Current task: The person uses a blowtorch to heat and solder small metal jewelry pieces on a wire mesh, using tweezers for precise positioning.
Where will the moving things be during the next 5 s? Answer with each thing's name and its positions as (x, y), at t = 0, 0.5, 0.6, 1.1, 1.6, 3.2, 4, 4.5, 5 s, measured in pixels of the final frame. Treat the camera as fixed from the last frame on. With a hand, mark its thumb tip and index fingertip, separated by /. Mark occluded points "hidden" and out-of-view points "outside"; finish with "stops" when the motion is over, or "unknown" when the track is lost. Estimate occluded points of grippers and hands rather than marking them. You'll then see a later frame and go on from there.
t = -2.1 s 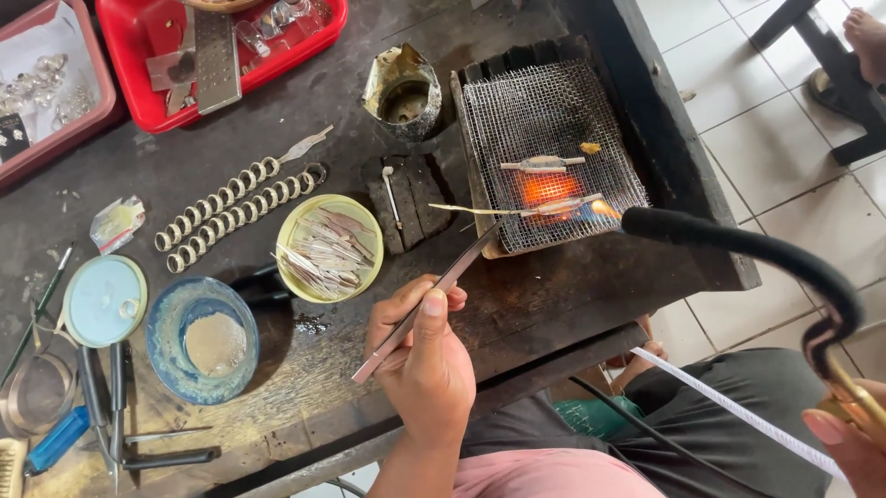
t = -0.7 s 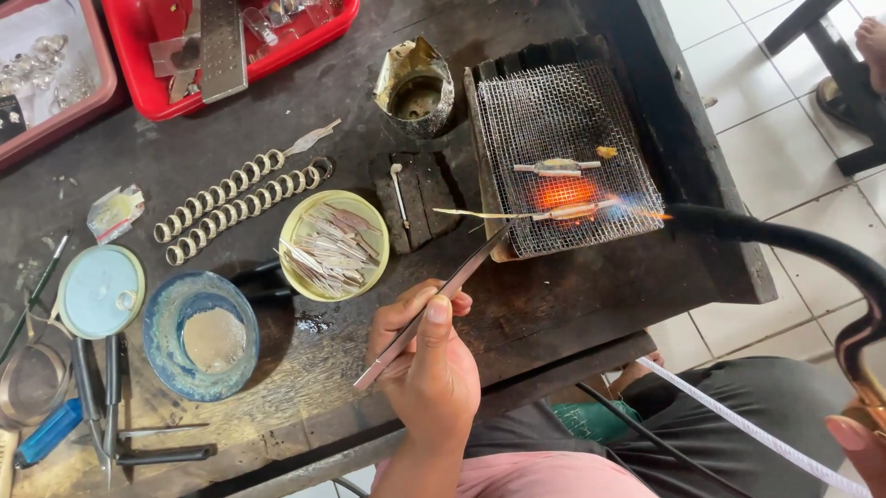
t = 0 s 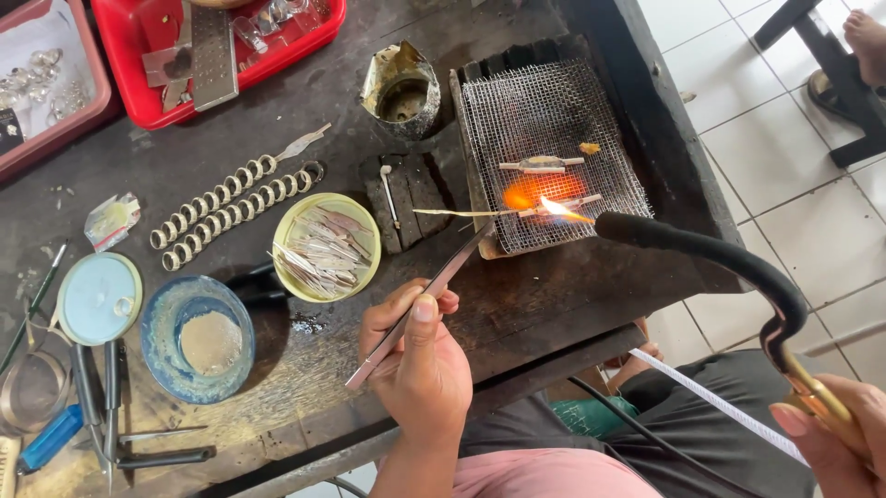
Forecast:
blowtorch with curved black neck: (761, 274) (843, 220) (826, 250) (822, 243) (786, 277) (786, 267) (805, 250) (767, 262) (765, 257)
right hand: (785, 415)/(798, 389) (866, 399)/(849, 402) (835, 404)/(835, 398) (812, 403)/(830, 395) (781, 422)/(798, 396) (793, 410)/(809, 407) (804, 408)/(820, 391) (767, 415)/(785, 398) (762, 405)/(781, 393)

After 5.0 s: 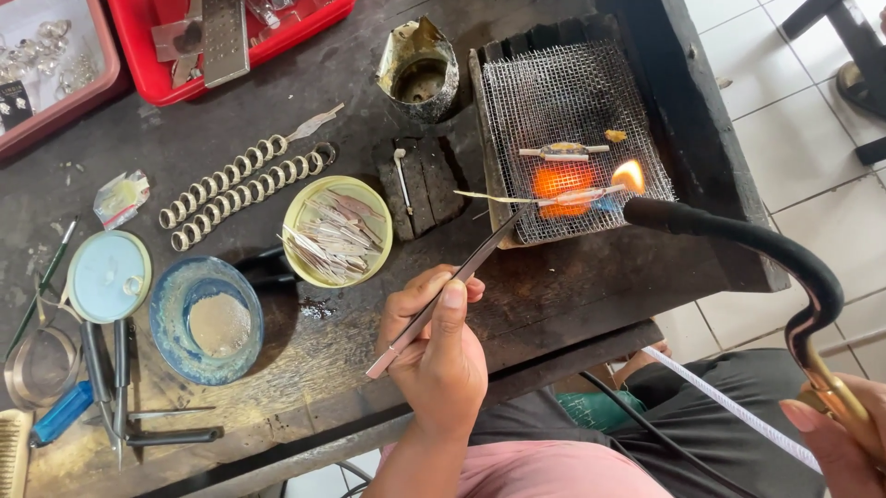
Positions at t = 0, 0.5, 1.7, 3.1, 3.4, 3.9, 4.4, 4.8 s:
blowtorch with curved black neck: (797, 257) (803, 262) (867, 233) (809, 273) (826, 261) (865, 206) (853, 227) (846, 223)
long metal tweezers: (444, 293) (447, 291) (539, 312) (469, 323) (487, 350) (616, 346) (607, 335) (605, 335)
thin solder strip: (504, 199) (509, 199) (607, 209) (514, 225) (532, 254) (686, 255) (670, 236) (666, 235)
left hand: (454, 295)/(447, 287) (457, 293)/(449, 285) (549, 311)/(540, 305) (478, 327)/(468, 318) (499, 351)/(487, 343) (624, 348)/(626, 342) (619, 336)/(617, 327) (614, 327)/(616, 324)
right hand: (786, 409)/(807, 397) (790, 409)/(811, 389) (833, 415)/(852, 413) (803, 418)/(814, 400) (812, 408)/(825, 397) (839, 402)/(840, 389) (831, 402)/(838, 401) (831, 402)/(832, 387)

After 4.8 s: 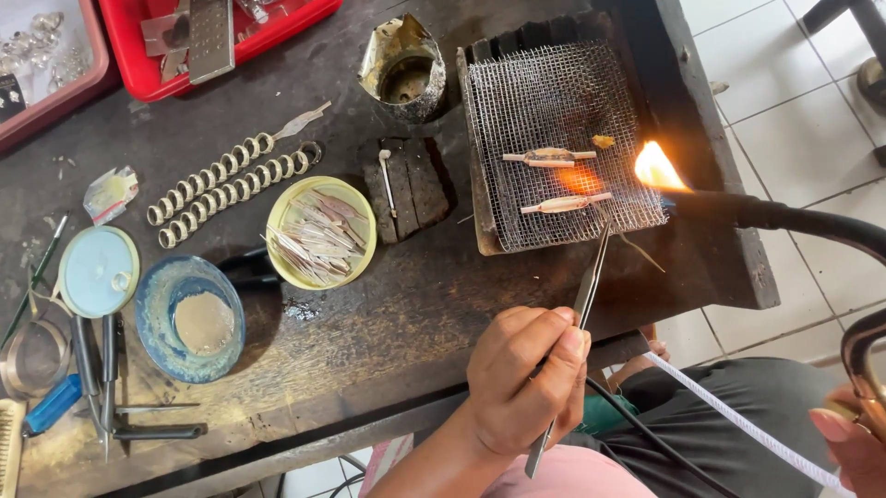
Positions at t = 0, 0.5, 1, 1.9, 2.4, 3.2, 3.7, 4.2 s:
blowtorch with curved black neck: (847, 231) (846, 230) (848, 232) (858, 236) (861, 249) (827, 273) (796, 284) (772, 275)
long metal tweezers: (570, 349) (570, 346) (567, 352) (489, 370) (357, 340) (348, 342) (345, 333) (355, 366)
thin solder strip: (637, 248) (629, 246) (620, 255) (537, 284) (412, 262) (416, 270) (429, 286) (437, 281)
left hand: (582, 341)/(580, 339) (581, 339)/(579, 336) (580, 346)/(575, 339) (497, 379)/(483, 372) (360, 345)/(349, 338) (353, 342)/(348, 336) (356, 327)/(360, 328) (379, 366)/(359, 349)
right hand: (822, 416)/(825, 400) (825, 416)/(829, 405) (827, 419)/(831, 405) (825, 423)/(837, 408) (837, 429)/(852, 404) (801, 441)/(823, 427) (787, 444)/(808, 426) (770, 434)/(791, 411)

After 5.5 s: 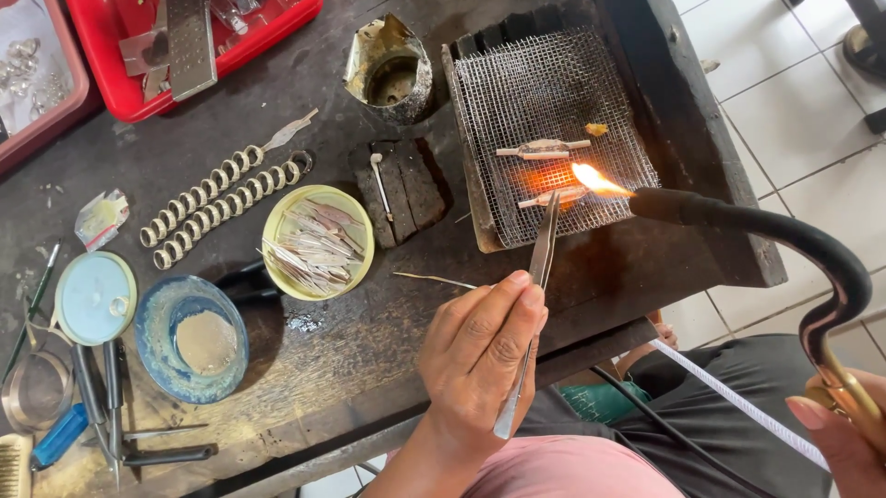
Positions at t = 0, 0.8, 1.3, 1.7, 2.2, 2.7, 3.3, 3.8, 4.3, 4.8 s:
blowtorch with curved black neck: (818, 246) (830, 238) (831, 241) (831, 242) (740, 259) (795, 242) (826, 233) (800, 238) (749, 251) (751, 246)
long metal tweezers: (529, 313) (528, 314) (515, 321) (503, 329) (488, 330) (519, 319) (516, 320) (521, 326) (514, 321) (498, 328)
left hand: (540, 312)/(538, 295) (539, 311)/(536, 295) (528, 316)/(519, 302) (517, 324)/(504, 308) (504, 328)/(491, 316) (530, 313)/(527, 309) (529, 315)/(524, 307) (537, 319)/(525, 310) (528, 318)/(517, 310) (515, 323)/(497, 313)
right hand: (798, 406)/(812, 393) (808, 402)/(821, 395) (813, 404)/(826, 397) (823, 405)/(848, 399) (775, 417)/(795, 383) (797, 411)/(811, 396) (812, 407)/(830, 388) (803, 409)/(820, 392) (775, 410)/(790, 386) (768, 408)/(787, 381)

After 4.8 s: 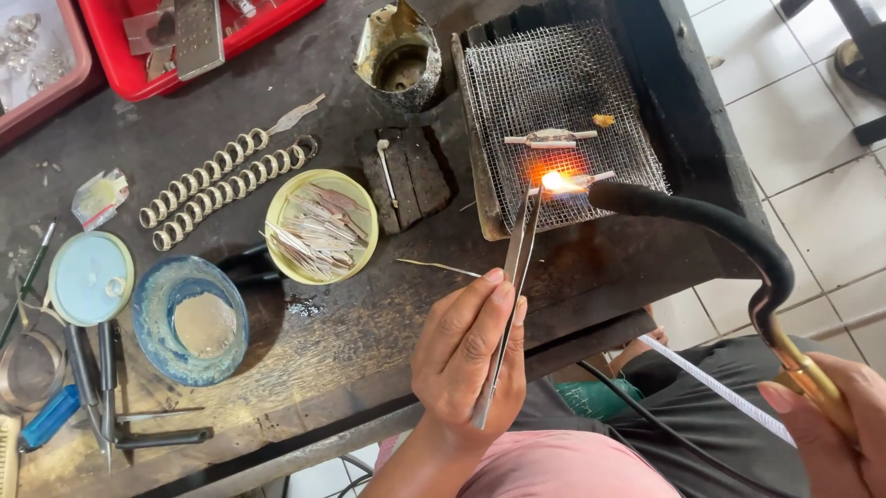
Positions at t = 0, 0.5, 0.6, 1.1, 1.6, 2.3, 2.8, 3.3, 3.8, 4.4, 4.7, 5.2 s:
blowtorch with curved black neck: (750, 238) (781, 242) (796, 234) (813, 235) (759, 250) (803, 226) (830, 220) (862, 172) (850, 142) (821, 163) (828, 164) (828, 169)
long metal tweezers: (507, 307) (535, 297) (538, 296) (543, 293) (514, 302) (538, 297) (547, 296) (527, 303) (406, 287) (429, 249) (435, 244) (407, 276)
leaf-shaped silver jewelry piece: (570, 184) (570, 184) (570, 184) (570, 184) (570, 184) (570, 184) (570, 184) (570, 184) (570, 184) (575, 181) (574, 180) (543, 181)
left hand: (522, 303)/(507, 291) (546, 293)/(541, 284) (548, 293)/(543, 283) (552, 290)/(549, 281) (526, 299)/(515, 289) (550, 293)/(546, 282) (555, 294)/(555, 284) (540, 306)/(528, 292) (418, 286)/(413, 265) (430, 251)/(430, 235) (434, 245)/(438, 232) (403, 289)/(402, 269)
right hand: (764, 396)/(782, 370) (784, 400)/(804, 376) (791, 396)/(809, 375) (799, 396)/(818, 379) (768, 399)/(786, 372) (794, 391)/(812, 375) (803, 395)/(820, 376) (813, 385)/(820, 370) (776, 360)/(773, 354) (757, 361)/(755, 354) (759, 360)/(753, 360) (762, 363)/(758, 361)

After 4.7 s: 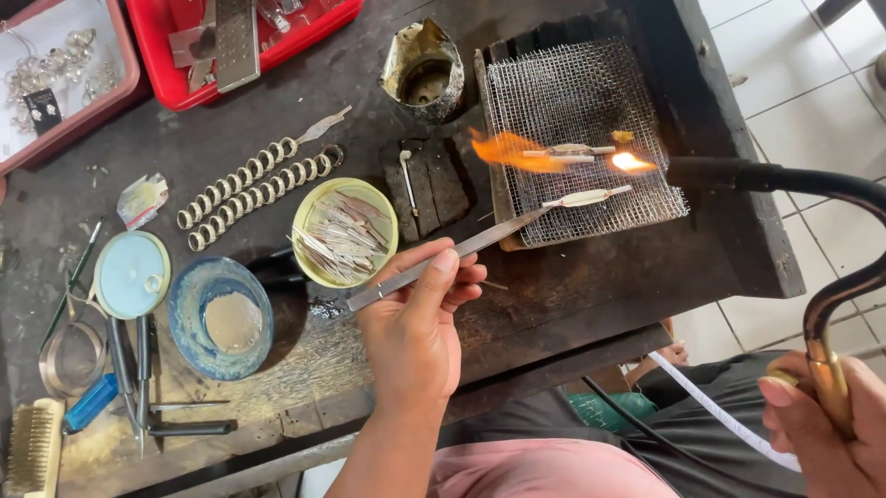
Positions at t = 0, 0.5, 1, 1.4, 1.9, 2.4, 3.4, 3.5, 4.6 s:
blowtorch with curved black neck: (847, 187) (848, 192) (836, 201) (841, 198) (831, 199) (820, 197) (817, 227) (814, 231) (832, 225)
long metal tweezers: (448, 256) (421, 286) (421, 299) (395, 256) (399, 285) (439, 319) (407, 267) (407, 266) (407, 101)
leaf-shaped silver jewelry piece: (586, 198) (554, 199) (539, 207) (530, 202) (527, 206) (522, 207) (539, 216) stops
left hand: (447, 257)/(451, 244) (417, 299)/(416, 280) (423, 314)/(418, 298) (392, 264)/(394, 247) (412, 295)/(400, 267) (447, 312)/(453, 308) (402, 273)/(403, 261) (404, 271)/(405, 259) (431, 111)/(430, 102)
right hand: (772, 382)/(767, 382) (776, 385)/(772, 383) (765, 385)/(763, 376) (769, 383)/(766, 380) (774, 388)/(771, 390) (769, 385)/(766, 388) (754, 398)/(752, 391) (750, 400)/(750, 395) (770, 404)/(767, 399)

